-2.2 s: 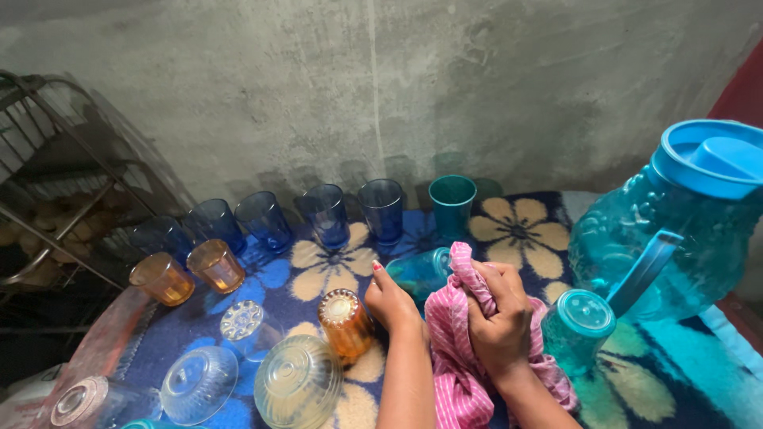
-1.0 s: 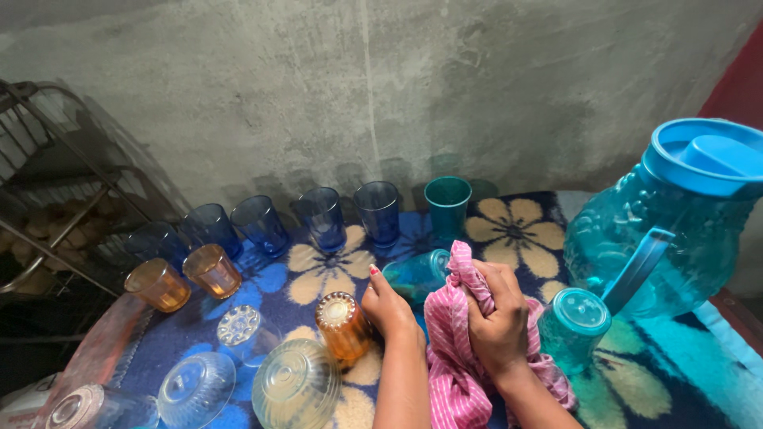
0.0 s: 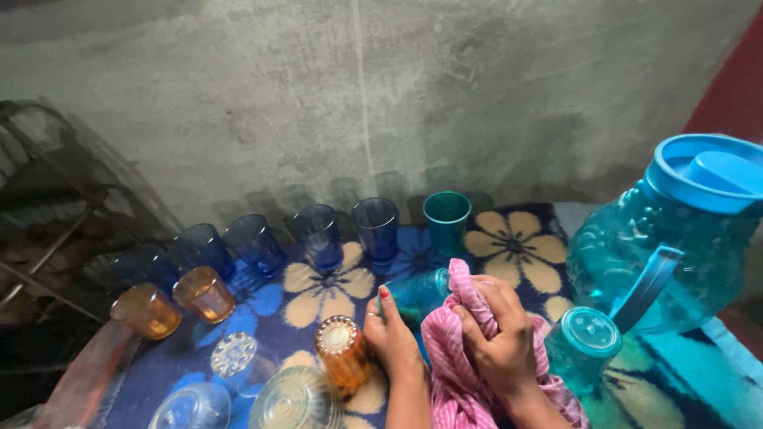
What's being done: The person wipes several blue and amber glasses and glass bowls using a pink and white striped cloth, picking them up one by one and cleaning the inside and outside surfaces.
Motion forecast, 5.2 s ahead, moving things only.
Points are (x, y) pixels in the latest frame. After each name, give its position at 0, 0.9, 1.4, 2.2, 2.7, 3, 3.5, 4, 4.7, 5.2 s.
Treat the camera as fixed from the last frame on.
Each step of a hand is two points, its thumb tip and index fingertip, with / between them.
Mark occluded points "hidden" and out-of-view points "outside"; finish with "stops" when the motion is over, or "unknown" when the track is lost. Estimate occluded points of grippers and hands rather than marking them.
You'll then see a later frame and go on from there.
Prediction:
pink and white striped cloth: (459, 352) (454, 336) (459, 338) (478, 344) (466, 350) (478, 336) (460, 325) (472, 333) (476, 348) (504, 364)
teal plastic cup: (418, 296) (397, 293) (415, 300) (421, 313) (395, 309) (417, 310) (439, 314) (420, 305) (412, 304) (412, 313)
left hand: (381, 290)/(399, 301) (387, 305)/(406, 276) (441, 320)/(399, 275) (408, 321)/(422, 275) (438, 309)/(374, 279) (451, 318)/(392, 276) (434, 303)/(433, 284) (452, 316)/(415, 276) (382, 309)/(394, 288) (411, 307)/(418, 291)
right hand: (457, 308)/(467, 285) (440, 344)/(434, 320) (458, 329)/(462, 300) (474, 314)/(454, 284) (446, 342)/(449, 306) (456, 338)/(496, 293) (452, 328)/(452, 296) (483, 329)/(473, 293) (428, 373)/(422, 362) (436, 364)/(426, 353)

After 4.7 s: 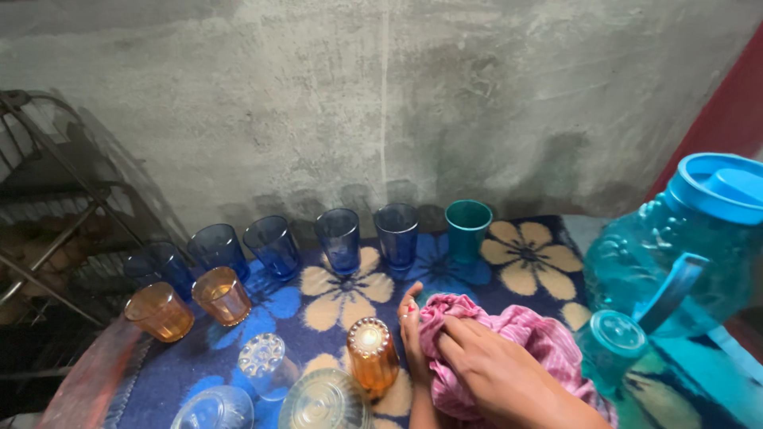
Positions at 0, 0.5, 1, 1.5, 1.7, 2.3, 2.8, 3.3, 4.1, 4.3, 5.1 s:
pink and white striped cloth: (507, 346) (534, 360) (525, 376) (538, 373) (525, 369) (538, 350) (538, 350) (538, 350) (538, 350) (538, 350) (547, 360)
teal plastic cup: (439, 304) (444, 312) (448, 312) (455, 315) (456, 316) (448, 310) (534, 239) (534, 221) stops
left hand: (410, 309)/(419, 288) (446, 305)/(447, 291) (440, 307)/(457, 289) (451, 307)/(427, 281) (453, 311)/(429, 286) (402, 313)/(457, 292) (413, 309)/(432, 282) (414, 306)/(438, 286) (417, 305)/(443, 288) (417, 307)/(445, 286) (551, 312)/(521, 269)
right hand: (464, 369)/(457, 360) (469, 361)/(457, 351) (475, 368)/(447, 333) (479, 342)/(459, 320) (490, 338)/(469, 328) (476, 365)/(490, 263) (520, 240)/(524, 181) (519, 210)/(535, 155) (512, 217)/(521, 169) (509, 223)/(527, 173) (500, 388)/(488, 366)

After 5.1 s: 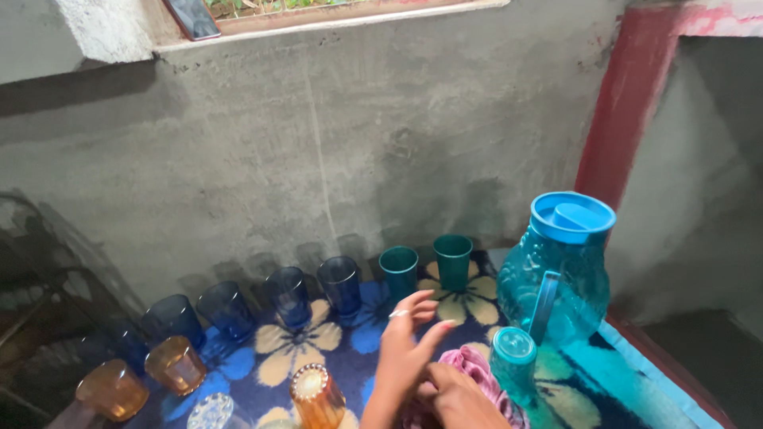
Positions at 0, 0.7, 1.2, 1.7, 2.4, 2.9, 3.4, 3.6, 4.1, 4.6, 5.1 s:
pink and white striped cloth: (471, 375) (466, 379) (532, 333) (443, 353) (474, 364) (469, 371) (485, 374) (482, 377) (480, 376) (467, 383) (468, 391)
teal plastic cup: (513, 361) (443, 309) (404, 335) (366, 325) (383, 336) (388, 342) (401, 344) (401, 346) (395, 351) (392, 350) (394, 344)
left hand: (447, 327)/(427, 295) (423, 288)/(417, 282) (358, 314)/(401, 311) (344, 324)/(399, 309) (356, 325)/(376, 315) (379, 330)/(368, 316) (385, 331)/(385, 315) (386, 331)/(398, 322) (375, 331)/(382, 314) (372, 332)/(380, 314) (359, 334)/(382, 327)
right hand: (422, 402)/(410, 384) (419, 427)/(410, 416) (547, 331)/(566, 318) (397, 392)/(381, 360) (417, 380)/(410, 382) (400, 377)/(380, 344) (405, 385)/(388, 358) (414, 378)/(393, 348) (408, 384)/(380, 360) (405, 379)/(387, 355) (398, 384)/(386, 351)

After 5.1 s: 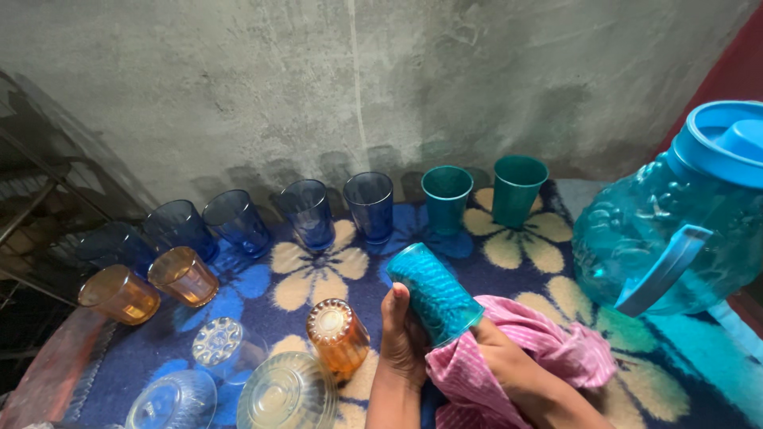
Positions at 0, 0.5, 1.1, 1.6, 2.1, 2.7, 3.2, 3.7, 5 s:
pink and white striped cloth: (519, 355) (531, 345) (528, 343) (486, 346) (482, 343) (496, 341) (482, 347) (500, 339) (474, 340)
teal plastic cup: (434, 293) (430, 299) (427, 300) (414, 293) (408, 292) (416, 298) (405, 296) (411, 300) hidden
left hand: (396, 285)/(424, 276) (402, 287)/(421, 265) (400, 281)/(413, 259) (384, 282)/(408, 263) (409, 280)/(386, 259) (406, 292)/(399, 260) (399, 285)/(393, 263) (392, 291)/(394, 261) (437, 289)/(425, 266)
right hand: (438, 345)/(425, 303) (447, 350)/(420, 324) (441, 352)/(439, 346) (487, 335)/(468, 322) (474, 307)/(468, 278) (476, 291)/(475, 269) (467, 303)/(454, 286) (489, 276)/(487, 258) (454, 347)/(438, 303)

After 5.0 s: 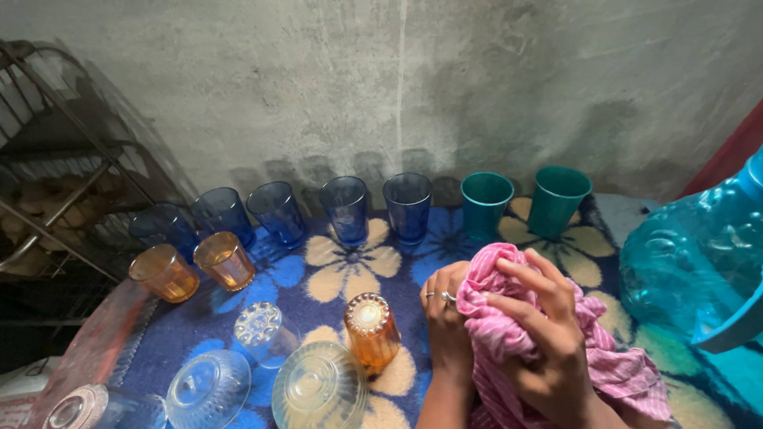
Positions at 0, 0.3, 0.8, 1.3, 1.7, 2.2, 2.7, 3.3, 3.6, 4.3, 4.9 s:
pink and white striped cloth: (525, 340) (523, 352) (510, 369) (501, 376) (506, 384) (500, 377) (506, 354) (579, 304) (566, 303) stops
teal plastic cup: (557, 200) (557, 200) (557, 200) (557, 200) (557, 200) (557, 200) (557, 200) (557, 200) (557, 200) (557, 200) (569, 190)
teal plastic cup: hidden (475, 316) (452, 326) (439, 318) (436, 305) (430, 299) (447, 284) (464, 289) (463, 275) (671, 38) (639, 172)
left hand: (482, 289)/(471, 265) (492, 293)/(480, 268) (484, 291)/(472, 270) (481, 291)/(466, 266) (479, 284)/(455, 259) (475, 280)/(448, 256) (487, 282)/(453, 255) (486, 293)/(448, 257) (490, 275)/(442, 241) (535, 93)/(517, 103) (562, 228)/(559, 206)
right hand: (501, 345)/(490, 300) (524, 319)/(505, 276) (494, 316)/(476, 284) (471, 299)/(461, 277) (465, 283)/(459, 266) (454, 268)/(443, 252) (497, 318)/(490, 287) (616, 258)/(622, 239) (529, 349)/(516, 297) (623, 119)/(609, 23) (639, 182)/(623, 152)

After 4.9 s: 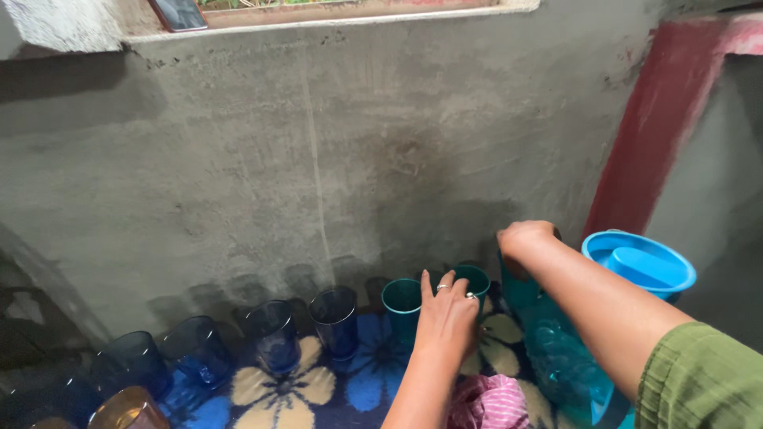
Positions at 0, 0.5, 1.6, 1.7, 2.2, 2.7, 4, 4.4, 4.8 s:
pink and white striped cloth: (491, 403) (491, 403) (491, 403) (491, 403) (491, 403) outside outside outside outside
teal plastic cup: (472, 293) (469, 288) (469, 325) stops
teal plastic cup: (520, 276) (515, 288) (520, 305) stops
amber ribbed glass: outside outside outside outside (335, 417) (383, 399) outside (358, 428) outside
left hand: (475, 328)/(468, 307) (474, 315)/(474, 309) outside/(252, 422) outside (326, 411)/(306, 376) (342, 415)/(367, 389) (332, 425)/(373, 396) (342, 421)/(365, 394) outside/(354, 404)
right hand: (527, 276)/(511, 248) (530, 288)/(509, 258) outside outside outside (518, 418)/(530, 384) outside/(429, 428) outside outside

